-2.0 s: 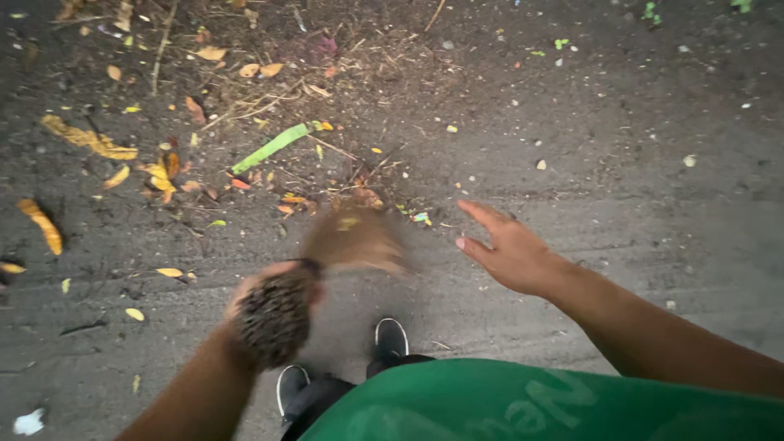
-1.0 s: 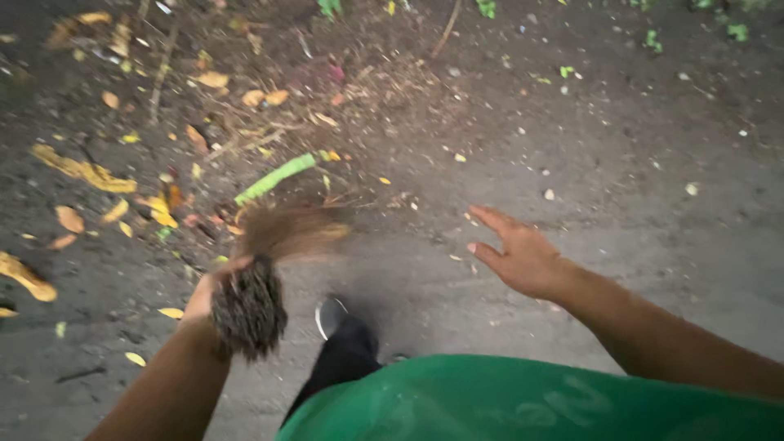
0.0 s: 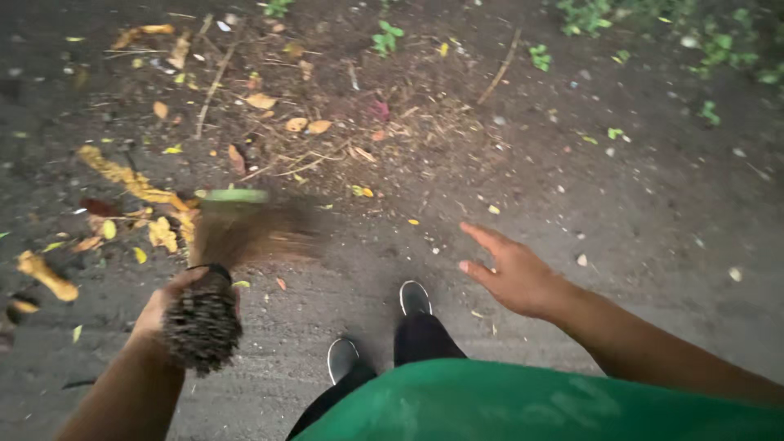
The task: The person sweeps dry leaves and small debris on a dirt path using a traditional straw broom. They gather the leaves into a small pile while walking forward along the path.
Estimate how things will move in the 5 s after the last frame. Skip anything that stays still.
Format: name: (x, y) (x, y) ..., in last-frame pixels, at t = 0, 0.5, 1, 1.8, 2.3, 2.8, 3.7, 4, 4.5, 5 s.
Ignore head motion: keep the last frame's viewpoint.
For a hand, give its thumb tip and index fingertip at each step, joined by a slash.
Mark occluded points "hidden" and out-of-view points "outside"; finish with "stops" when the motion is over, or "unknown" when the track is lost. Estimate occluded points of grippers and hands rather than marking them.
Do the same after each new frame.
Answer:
straw broom: (214, 274) (425, 209) (312, 170) (189, 86) (275, 92) (177, 53) outside outside outside outside
dry leaves and debris: (145, 220) (160, 195) (160, 195) (115, 137) (103, 245) stops
left hand: (209, 266)/(237, 279) (414, 201)/(430, 214) (324, 172)/(330, 194) (213, 79)/(229, 101) (276, 56)/(301, 78) (187, 21)/(195, 50) outside outside outside outside
right hand: (463, 265)/(463, 222) (487, 171)/(480, 136) (507, 137)/(498, 108) (400, 38)/(401, 13) (351, 14)/outside outside outside outside outside outside

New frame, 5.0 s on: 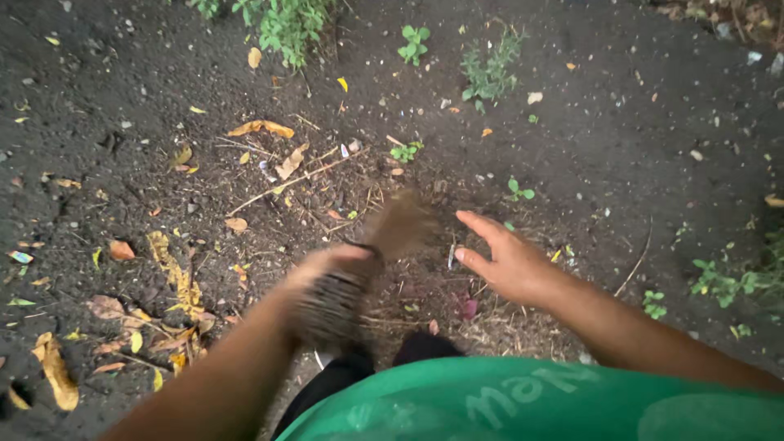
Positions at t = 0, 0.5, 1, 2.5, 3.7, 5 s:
straw broom: (360, 260) (194, 224) (368, 162) outside outside outside
left hand: (359, 261)/(363, 265) (226, 236)/(203, 229) (356, 157)/(361, 176) outside outside outside
right hand: (459, 256)/(461, 213) (440, 210)/(437, 174) (465, 103)/(461, 74) outside outside outside

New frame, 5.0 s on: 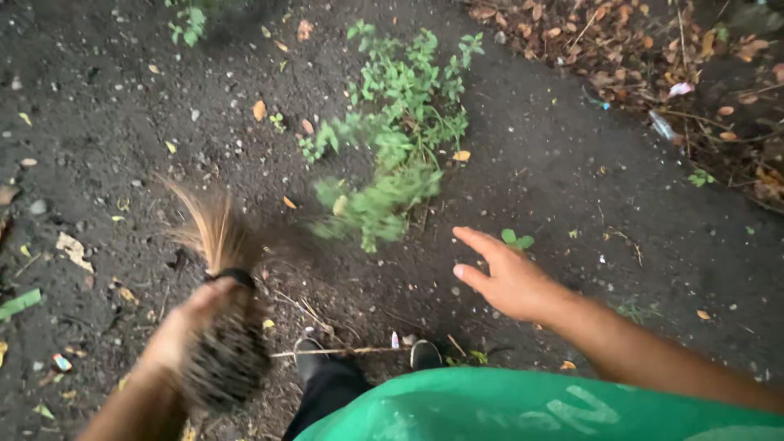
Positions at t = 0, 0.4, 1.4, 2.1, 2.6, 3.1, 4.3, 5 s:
straw broom: (229, 282) (270, 268) (209, 163) (234, 62) outside outside outside (60, 17)
left hand: (237, 287)/(252, 296) (254, 264)/(278, 275) (214, 161)/(229, 178) (238, 54)/(259, 70) outside outside outside (63, 16)/(91, 25)
right hand: (463, 270)/(462, 230) (372, 247)/(374, 205) (328, 100)/(328, 71) (335, 33)/(334, 11) outside outside outside outside

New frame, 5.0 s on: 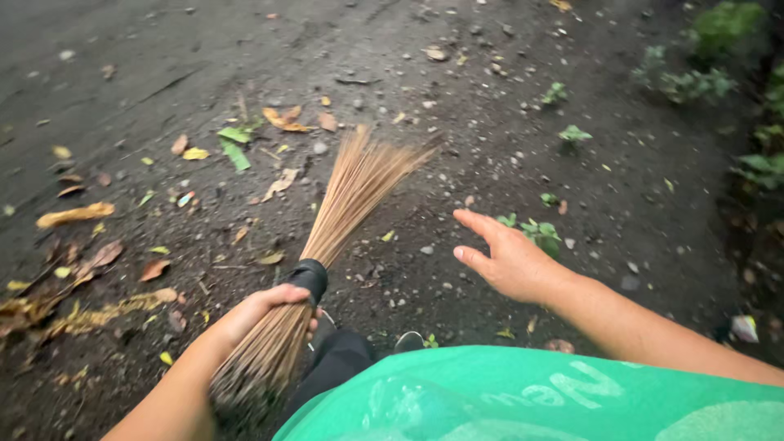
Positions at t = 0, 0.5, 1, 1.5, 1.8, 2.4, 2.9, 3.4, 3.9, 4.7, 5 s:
straw broom: (307, 279) (114, 435) (92, 327) (79, 406) (170, 229) outside outside outside outside outside outside
dry leaves and debris: (110, 257) (110, 257) (110, 257) (110, 257) (110, 257) (110, 257) outside outside outside outside outside
left hand: (301, 289)/(312, 304) (131, 412)/(152, 411) (80, 349)/(119, 357) (92, 374)/(112, 374) (174, 234)/(188, 250) outside/(14, 385) outside outside outside outside outside
right hand: (458, 252)/(458, 211) (357, 221)/(353, 183) (234, 203)/(223, 166) (227, 153)/(213, 122) (213, 125)/(196, 99) (111, 116)/(91, 93) outside outside outside outside outside

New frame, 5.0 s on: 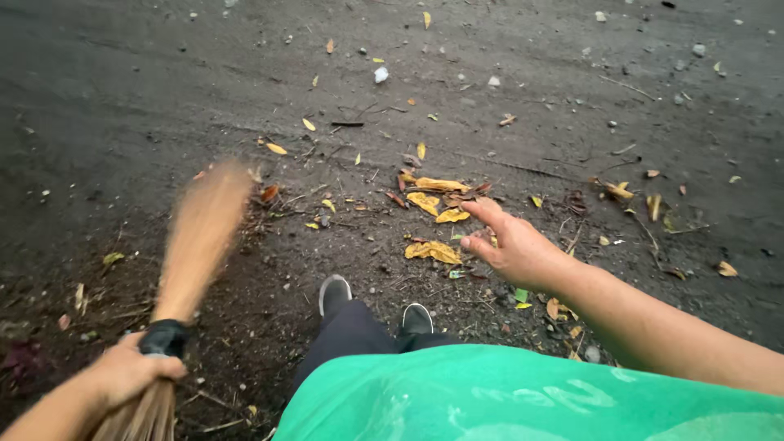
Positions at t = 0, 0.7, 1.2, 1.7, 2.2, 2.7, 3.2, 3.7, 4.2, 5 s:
straw broom: (165, 336) (199, 228) (165, 222) (156, 185) (278, 147) (259, 53) (347, 63) outside outside (336, 5)
dry leaves and debris: (490, 220) (407, 141) (520, 218) stops
left hand: (178, 369)/(166, 352) (174, 259)/(209, 218) (159, 249)/(161, 239) (142, 211)/(156, 181) (279, 169)/(270, 167) (248, 57)/(247, 78) (352, 74)/(344, 85) outside (341, 5)/(335, 18) (357, 25)/(351, 16)
right hand: (464, 244)/(462, 206) (363, 151)/(376, 119) (340, 147)/(361, 122) (351, 121)/(368, 96) (413, 56)/(429, 37) (459, 20)/(473, 10) (467, 13)/(486, 2) outside outside (475, 117)/(510, 123)

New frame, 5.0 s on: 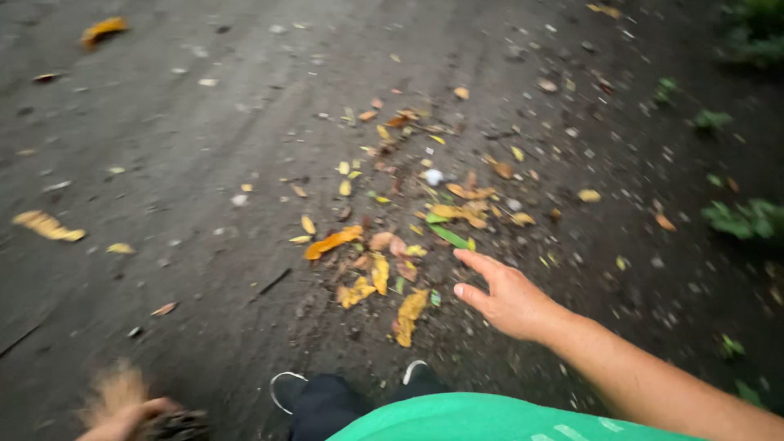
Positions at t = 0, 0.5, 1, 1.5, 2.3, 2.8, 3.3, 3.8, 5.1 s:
straw broom: (141, 410) (419, 248) (346, 335) (497, 196) (471, 144) (431, 212) (519, 148) (619, 223) outside
dry leaves and debris: (398, 214) (470, 200) (511, 199) (536, 181) (492, 112) (510, 121) (531, 101) (457, 162) (457, 162)
left hand: (193, 384)/(155, 385) (418, 259)/(410, 268) (364, 323)/(365, 337) (496, 213)/(489, 211) (470, 154)/(465, 154) (479, 222)/(468, 243) (512, 162)/(503, 161) (634, 214)/(626, 223) outside/(771, 134)
right hand: (459, 291)/(460, 253) (556, 309)/(559, 274) (594, 316)/(599, 286) (610, 316)/(618, 289) (568, 299)/(595, 298) (577, 334)/(609, 340) (587, 323)/(616, 328) (746, 352)/(772, 353) outside

